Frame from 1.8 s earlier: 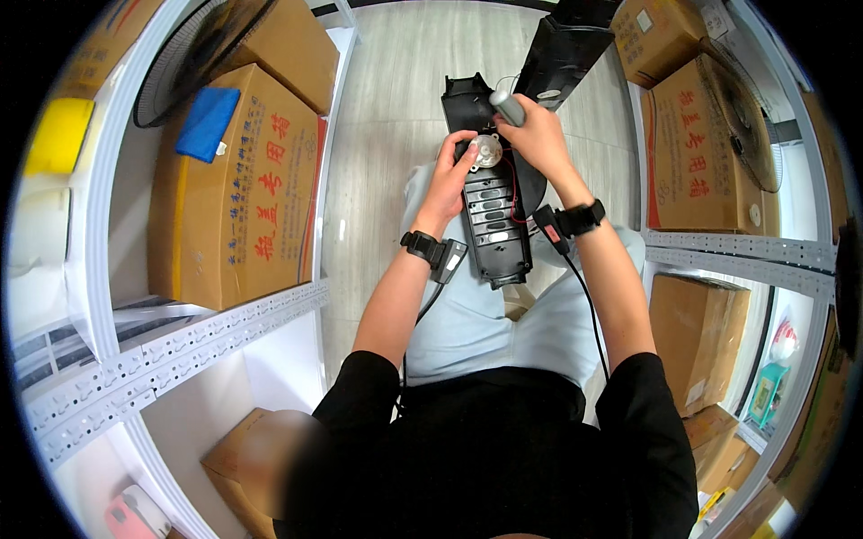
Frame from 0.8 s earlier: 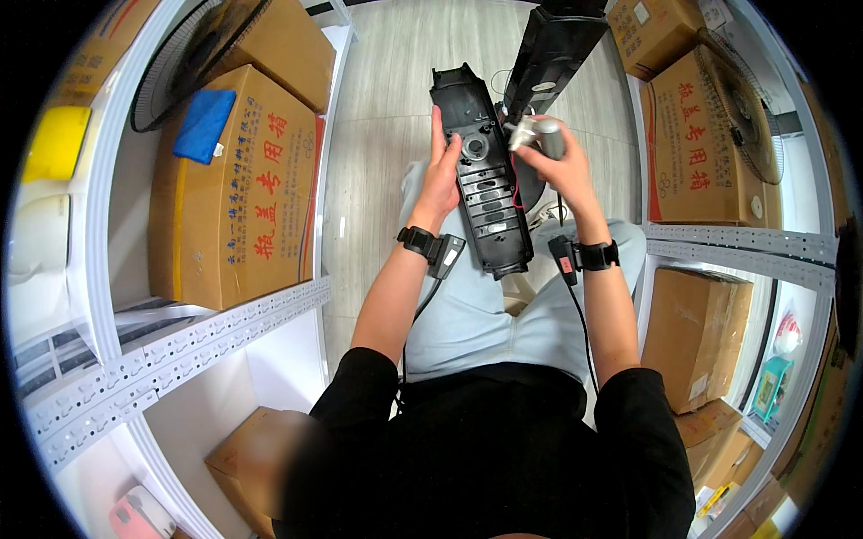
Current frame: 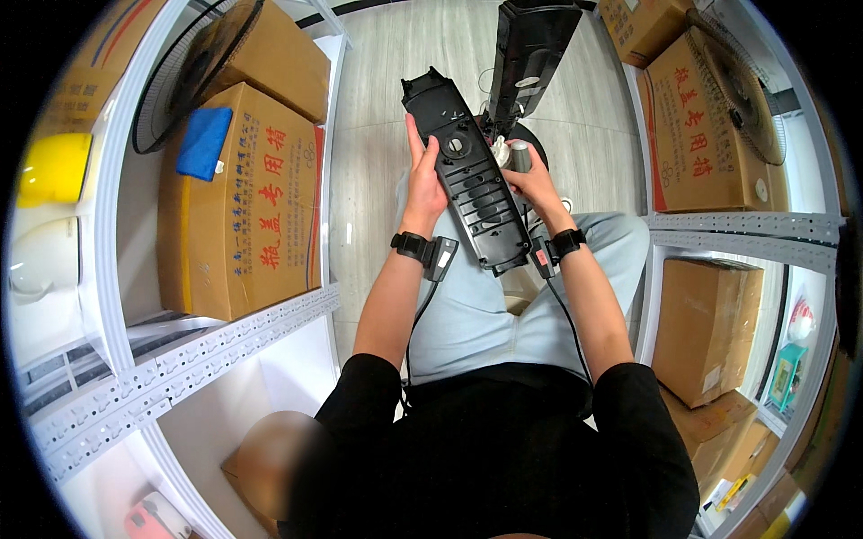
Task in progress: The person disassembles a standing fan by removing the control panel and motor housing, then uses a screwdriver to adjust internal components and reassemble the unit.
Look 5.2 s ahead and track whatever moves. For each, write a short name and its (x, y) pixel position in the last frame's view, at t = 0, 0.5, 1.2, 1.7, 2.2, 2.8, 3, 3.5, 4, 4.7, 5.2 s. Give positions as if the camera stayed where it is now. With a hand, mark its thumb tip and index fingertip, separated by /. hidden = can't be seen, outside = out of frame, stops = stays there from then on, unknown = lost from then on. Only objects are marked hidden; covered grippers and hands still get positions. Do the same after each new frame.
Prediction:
black slotted control panel cover: (467, 172) (463, 168) (235, 202) (227, 205) (213, 215) stops
gray-handled screwdriver: (520, 162) (539, 148) (574, 173) (591, 140) (570, 70) (529, 59) (527, 60) (593, 53) (590, 76) (592, 90) (542, 45)
black standing fan: (527, 65) (527, 65) (527, 65) (527, 65) (527, 65) (534, 22) (534, 22) (582, 25) (574, 45) (571, 60) (504, 35)
small white fan timer mechanism: (502, 151) hidden hidden hidden hidden hidden hidden hidden hidden hidden (551, 149)
right hand: (497, 171)/(506, 147) (518, 151)/(524, 135) (559, 147)/(564, 135) (576, 108)/(586, 96) (537, 54)/(568, 45) (489, 49)/(565, 37) (491, 48)/(562, 34) (560, 43)/(606, 25) (567, 75)/(576, 42) (575, 69)/(578, 75) (518, 25)/(520, 34)

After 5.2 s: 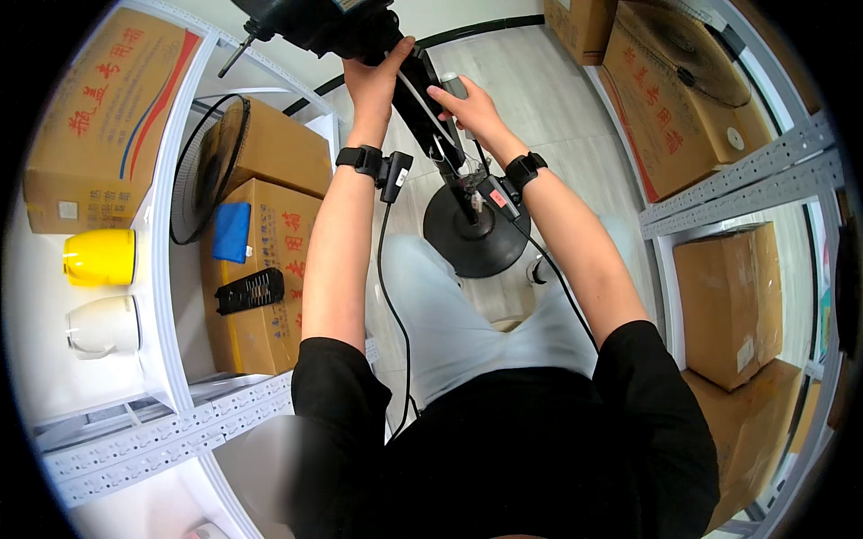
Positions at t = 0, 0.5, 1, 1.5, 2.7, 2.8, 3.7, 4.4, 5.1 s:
gray-handled screwdriver: (458, 97) (478, 93) (496, 95) (533, 127) (527, 153) (526, 154) (500, 177) stops
black standing fan: (423, 102) (439, 97) (461, 96) (481, 106) (459, 82) stops
left hand: (411, 40)/(390, 35) (437, 33)/(381, 25) (466, 41)/(422, 28) (488, 37)/(441, 22) (491, 139)/(492, 137) (479, 135)/(484, 136) (483, 133)/(478, 129) (485, 134)/(482, 134) (492, 139)/(482, 139)
right hand: (430, 90)/(440, 93) (451, 73)/(457, 81) (473, 77)/(477, 89) (516, 89)/(514, 96) (552, 162)/(548, 155) (549, 166)/(548, 159) (513, 193)/(505, 188) (499, 190)/(493, 185) (495, 187)/(492, 196)

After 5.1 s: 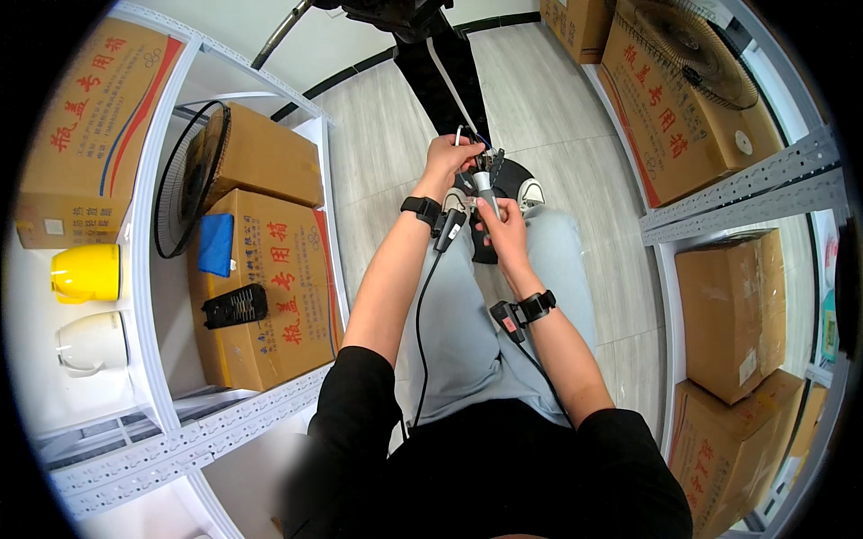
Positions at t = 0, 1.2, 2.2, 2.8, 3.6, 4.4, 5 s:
left hand: (483, 145)/(472, 144) (480, 146)/(467, 142) (481, 148)/(468, 142) (478, 147)/(466, 140) (482, 147)/(472, 141) (462, 133)/(469, 136) (463, 130)/(470, 135)

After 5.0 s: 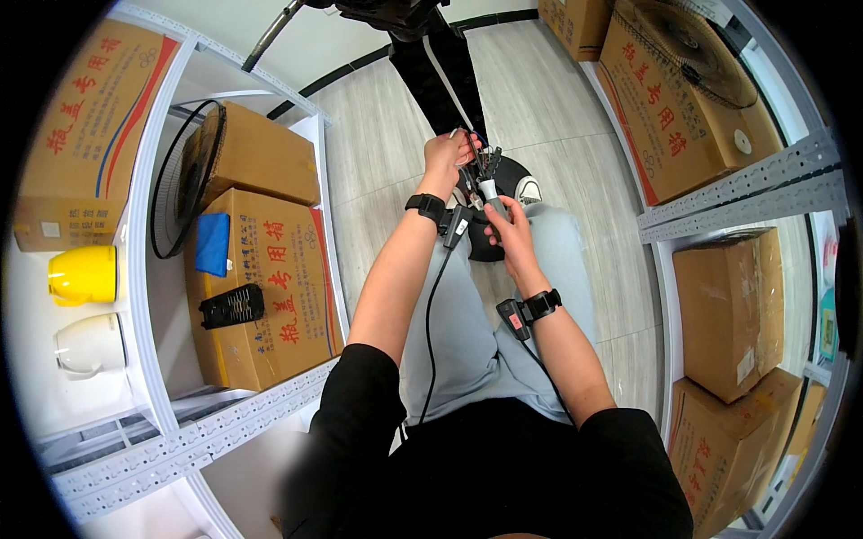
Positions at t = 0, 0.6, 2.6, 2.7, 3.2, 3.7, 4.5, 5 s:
gray-handled screwdriver: (489, 191) (490, 190) (498, 192) (498, 192) (498, 190) (496, 190) (518, 194) (515, 191)
left hand: (461, 127)/(468, 132) (461, 132)/(472, 135) (458, 148)/(458, 155) (458, 148)/(458, 155) (457, 137)/(455, 144) (456, 138)/(455, 144) (468, 168)/(471, 178) (490, 191)/(501, 191)

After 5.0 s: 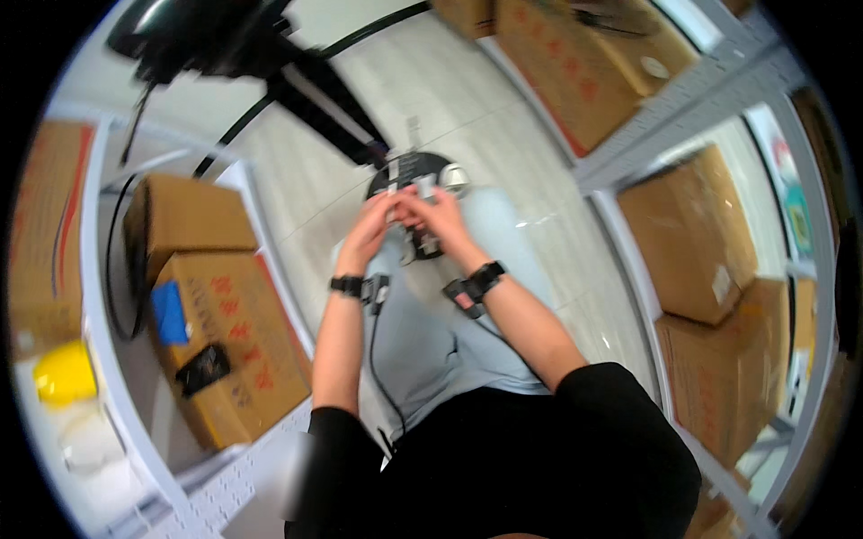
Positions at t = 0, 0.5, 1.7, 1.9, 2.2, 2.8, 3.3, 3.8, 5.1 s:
gray-handled screwdriver: (425, 185) (554, 109) (528, 141) (423, 181) (399, 177) (401, 164) (393, 171) (408, 168) (400, 155)
left hand: (400, 192)/(413, 188) (378, 174)/(394, 188) (363, 179)/(370, 164) (364, 172)/(370, 159) (363, 164)/(369, 151) (367, 153)/(376, 144) (368, 147)/(381, 151) (363, 148)/(374, 151) (355, 147)/(363, 147)
right hand: (404, 195)/(409, 198) (532, 112)/(535, 113) (507, 145)/(507, 149) (409, 194)/(413, 191) (383, 195)/(390, 190) (383, 182)/(391, 175) (375, 190)/(380, 184) (384, 185)/(394, 184) (374, 172)/(382, 166)

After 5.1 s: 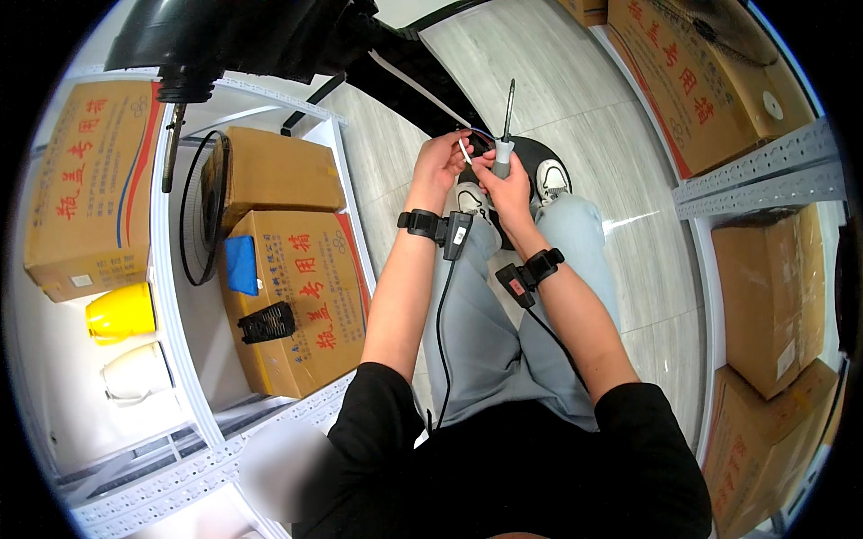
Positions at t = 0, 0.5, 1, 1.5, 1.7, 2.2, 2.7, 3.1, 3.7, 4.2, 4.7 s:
gray-handled screwdriver: (504, 150) (512, 149) (522, 155) (550, 129) (547, 14) outside outside outside (474, 87) (581, 38) hidden
left hand: (457, 132)/(466, 132) (458, 131)/(464, 129) (458, 137)/(465, 136) (345, 79)/(231, 48) (361, 51)/(216, 19) (368, 30)/(211, 46) (285, 31)/(158, 23) unknown
right hand: (475, 164)/(484, 158) (482, 164)/(491, 156) (496, 168)/(504, 161) (521, 138)/(524, 131) (474, 17)/outside outside outside outside (478, 210)/(495, 83) (546, 217)/(575, 23) unknown

